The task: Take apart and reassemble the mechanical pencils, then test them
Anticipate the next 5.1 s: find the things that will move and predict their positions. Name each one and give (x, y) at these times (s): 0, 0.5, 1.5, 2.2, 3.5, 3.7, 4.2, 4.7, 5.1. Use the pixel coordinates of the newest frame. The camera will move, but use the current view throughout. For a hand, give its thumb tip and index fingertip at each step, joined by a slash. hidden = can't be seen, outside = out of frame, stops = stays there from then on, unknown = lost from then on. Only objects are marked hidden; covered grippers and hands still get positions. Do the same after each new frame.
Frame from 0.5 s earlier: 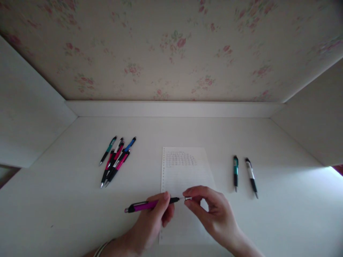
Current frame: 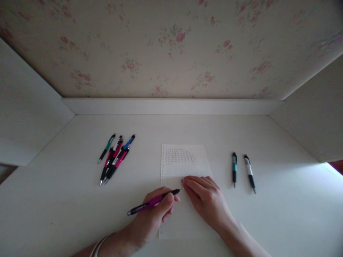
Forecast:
purple pen barrel: (146, 206) (151, 213) (160, 196) (165, 202) (183, 201) stops
black rubber grip sleeve: (174, 193) (174, 204) (190, 175) (187, 175) stops
black tapered lower barrel: hidden hidden (184, 184) (187, 183) (191, 184) stops
left hand: (172, 193)/(177, 202) (182, 207)/(178, 218) (168, 190)/(173, 204) (178, 198)/(183, 205) (183, 202)/(184, 221) stops
right hand: (186, 184)/(181, 184) (181, 199)/(181, 203) (194, 178)/(190, 175) (189, 184)/(182, 191) (189, 184)/(189, 185) (193, 183)/(186, 178) (191, 192)/(188, 174) (191, 191)/(191, 177) (190, 190)/(191, 179)

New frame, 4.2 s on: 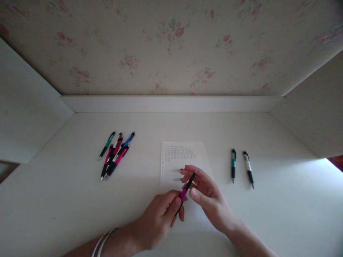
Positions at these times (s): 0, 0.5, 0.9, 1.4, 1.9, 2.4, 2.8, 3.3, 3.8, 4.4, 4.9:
black tapered lower barrel: (191, 181) (191, 178) (192, 178) (191, 178) (191, 178) (194, 176) (197, 175) (199, 175) (205, 170) (193, 180) (193, 178)
thin ink refill: hidden hidden hidden hidden hidden (188, 187) (190, 189) (191, 190) (187, 183) (184, 179) (187, 183)
left hand: (182, 196)/(183, 216) (182, 195)/(184, 215) (183, 197)/(184, 215) (182, 197)/(183, 214) (182, 196)/(183, 215) (182, 197)/(184, 214) (183, 202)/(188, 195) (183, 205)/(191, 195) (181, 200)/(187, 193) (178, 194)/(184, 187) (181, 196)/(187, 193)
right hand: (190, 187)/(187, 170) (190, 185)/(190, 172) (188, 185)/(190, 174) (190, 183)/(192, 168) (192, 182)/(192, 163) (196, 179)/(196, 164) (198, 179)/(200, 164) (199, 178)/(201, 164) (202, 167)/(208, 157) (190, 175)/(193, 178) (188, 179)/(188, 189)

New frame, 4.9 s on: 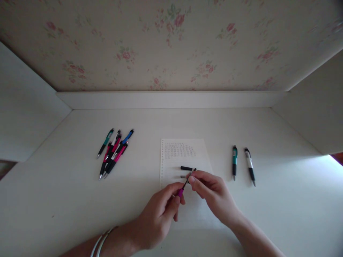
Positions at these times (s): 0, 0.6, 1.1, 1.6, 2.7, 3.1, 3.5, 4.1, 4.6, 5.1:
purple pen barrel: (179, 193) (178, 192) (179, 191) (179, 192) (180, 186) (176, 187) (170, 170) stops
thin ink refill: (187, 181) (185, 179) (187, 174) (206, 171) (202, 174) stops
left hand: (181, 195)/(187, 191) (179, 194)/(184, 189) (181, 194)/(186, 186) (180, 195)/(185, 187) (176, 199)/(175, 184) (170, 193)/(173, 186) (164, 181)/(174, 172) (164, 181)/(172, 177) (185, 212)/(177, 217) (184, 210)/(177, 217)
right hand: (188, 178)/(188, 187) (200, 173)/(202, 182) (190, 189)/(179, 181) (205, 166)/(201, 170) (189, 178)/(187, 182) (187, 184)/(184, 184) (207, 165)/(205, 166) (212, 164)/(209, 167) (205, 162)/(216, 180) (208, 164)/(207, 164)

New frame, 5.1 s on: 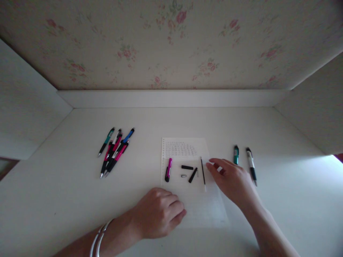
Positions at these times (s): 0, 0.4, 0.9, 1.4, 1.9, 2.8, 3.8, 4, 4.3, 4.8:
purple pen barrel: (168, 170) (168, 170) (168, 170) (169, 167) (168, 169) (181, 185) stops
small white plastic click piece: hidden hidden hidden hidden (207, 167) (194, 177) (191, 180) hidden hidden hidden
left hand: (185, 209)/(177, 216) (186, 210)/(177, 216) (173, 187)/(176, 184) (171, 183)/(174, 176) (162, 176)/(171, 169) (177, 189)/(181, 183) (176, 187)/(180, 185) (177, 187)/(181, 185) (176, 187)/(181, 185) (177, 191)/(183, 185)
right hand: (209, 163)/(208, 163) (213, 162)/(210, 166) (218, 165)/(210, 162) (212, 169)/(206, 163) (208, 165)/(205, 167) (195, 179)/(194, 178) (196, 181)/(189, 185) (194, 181)/(187, 184) (192, 184)/(186, 182) (203, 167)/(205, 171)

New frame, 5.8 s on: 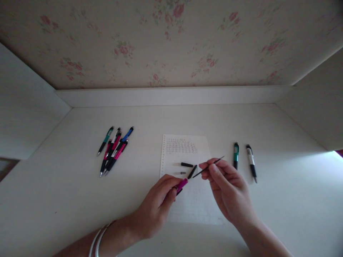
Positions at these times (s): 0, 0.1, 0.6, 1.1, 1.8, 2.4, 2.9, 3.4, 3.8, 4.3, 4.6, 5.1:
black tapered lower barrel: (192, 172) (192, 172) (192, 172) (192, 172) (192, 172) (192, 172) (192, 172) (192, 172) (192, 172) (194, 175) (202, 176) (210, 159)
thin ink refill: (206, 168) (205, 168) (192, 175) (191, 176) (185, 169) (191, 174) (193, 174) (195, 174) (193, 176) (189, 170) (190, 171) (193, 173)
left hand: (177, 190)/(186, 187) (177, 190)/(186, 187) (177, 190)/(186, 187) (177, 189)/(186, 187) (174, 185)/(180, 181) (177, 188)/(185, 186) stops
right hand: (211, 165)/(208, 165) (210, 166)/(208, 166) (194, 174)/(191, 176) (191, 176)/(187, 180) (200, 170)/(197, 164) (202, 165)/(200, 164) (206, 165)/(205, 163) (206, 166)/(206, 163) (196, 174)/(195, 161) (194, 176)/(191, 181) (197, 174)/(194, 174) (211, 158)/(206, 157)

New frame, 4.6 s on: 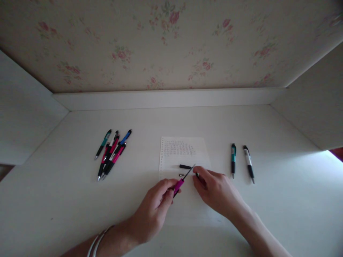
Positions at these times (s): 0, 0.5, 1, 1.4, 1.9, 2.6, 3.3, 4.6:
purple pen barrel: (177, 186) (179, 189) (179, 188) (179, 189) (178, 189) (176, 189) (168, 197) (169, 201)
black tapered lower barrel: (200, 178) (206, 162) (206, 162) (194, 171) (190, 175) (189, 177) (183, 186) (183, 194)
left hand: (174, 189)/(181, 186) (175, 192)/(183, 187) (175, 192)/(183, 187) (176, 192)/(183, 188) (175, 192)/(183, 187) (177, 193)/(183, 189) (180, 195)/(184, 192) (183, 201)/(182, 198)
right hand: (195, 176)/(192, 176) (209, 160)/(204, 159) (209, 161)/(204, 159) (195, 171)/(192, 169) (191, 175)/(188, 174) (188, 178)/(187, 177) (182, 188)/(175, 187) (180, 199)/(183, 177)

